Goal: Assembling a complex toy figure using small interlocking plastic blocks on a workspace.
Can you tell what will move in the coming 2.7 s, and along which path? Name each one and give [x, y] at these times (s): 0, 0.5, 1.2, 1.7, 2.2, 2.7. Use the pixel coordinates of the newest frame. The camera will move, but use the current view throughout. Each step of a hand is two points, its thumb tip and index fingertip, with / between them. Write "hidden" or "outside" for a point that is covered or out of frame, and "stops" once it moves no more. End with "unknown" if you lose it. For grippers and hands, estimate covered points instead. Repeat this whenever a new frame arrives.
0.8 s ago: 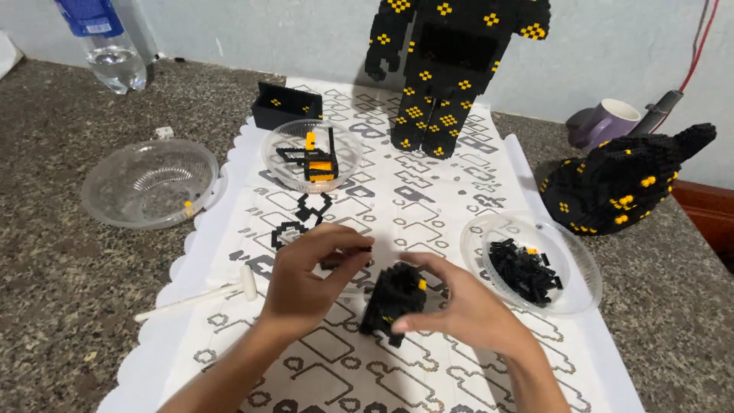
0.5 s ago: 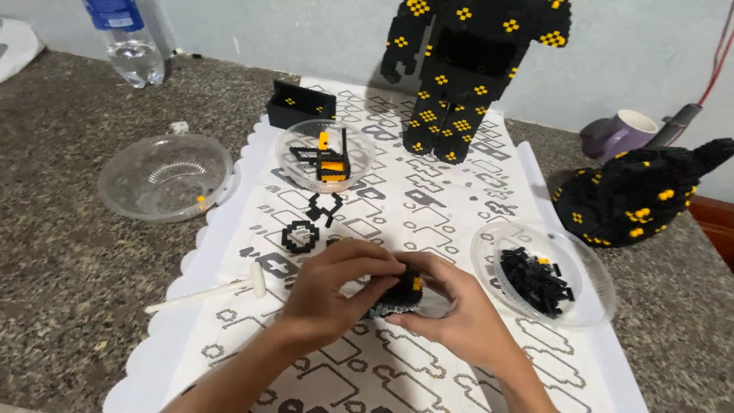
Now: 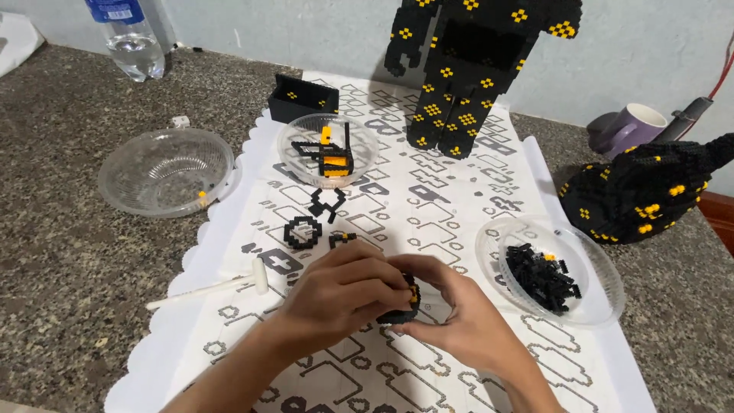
right hand: [392, 327]/[393, 264] [405, 332]/[398, 271] stops

